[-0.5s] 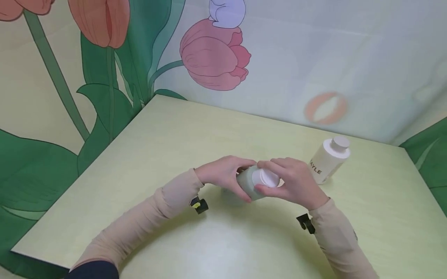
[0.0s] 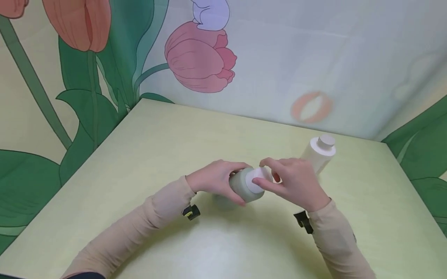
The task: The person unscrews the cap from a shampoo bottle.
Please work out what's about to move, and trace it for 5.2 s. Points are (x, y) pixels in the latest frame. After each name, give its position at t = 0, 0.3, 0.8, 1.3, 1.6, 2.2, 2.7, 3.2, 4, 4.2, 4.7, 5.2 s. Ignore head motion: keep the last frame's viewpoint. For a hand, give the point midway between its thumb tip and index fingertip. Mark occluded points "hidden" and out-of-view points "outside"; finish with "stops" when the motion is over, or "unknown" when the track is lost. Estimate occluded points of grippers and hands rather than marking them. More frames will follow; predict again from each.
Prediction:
right hand: (251, 171) (248, 172) (251, 175) (251, 174) (252, 176) (252, 170) (252, 173) (251, 172) (250, 178) (250, 181) (249, 177) (249, 177)

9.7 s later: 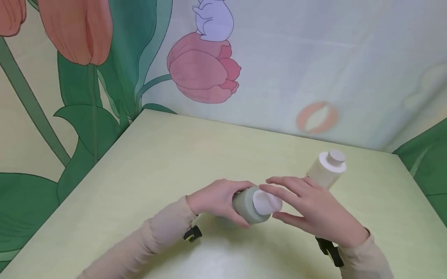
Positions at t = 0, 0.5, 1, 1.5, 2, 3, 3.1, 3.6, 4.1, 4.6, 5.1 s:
gray-green shampoo bottle: (241, 206) (244, 209) (244, 209) (244, 209) (244, 208) (244, 209) (244, 210) (244, 209) (244, 209) (245, 206) (235, 173)
white bottle cap: (267, 201) (271, 206) (272, 206) (272, 205) (271, 206) (272, 207) (272, 206) (272, 207) (272, 207) (282, 203) (286, 160)
left hand: (247, 203) (250, 206) (249, 206) (249, 205) (249, 205) (249, 204) (249, 204) (250, 205) (250, 205) (248, 202) (234, 165)
right hand: (260, 195) (262, 195) (263, 198) (264, 198) (258, 201) (254, 198) (254, 193) (251, 198) (252, 196) (262, 194) (265, 161)

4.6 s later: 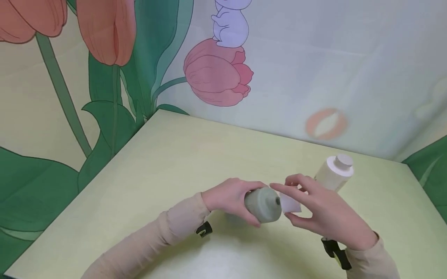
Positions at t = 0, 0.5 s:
gray-green shampoo bottle: (253, 205) (244, 173)
white bottle cap: (290, 201) (295, 161)
left hand: (256, 201) (243, 164)
right hand: (270, 192) (274, 161)

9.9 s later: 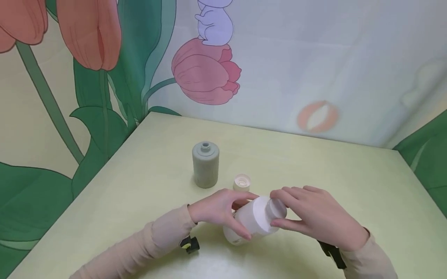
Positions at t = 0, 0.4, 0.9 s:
right hand: (262, 206) (258, 203) (252, 208)

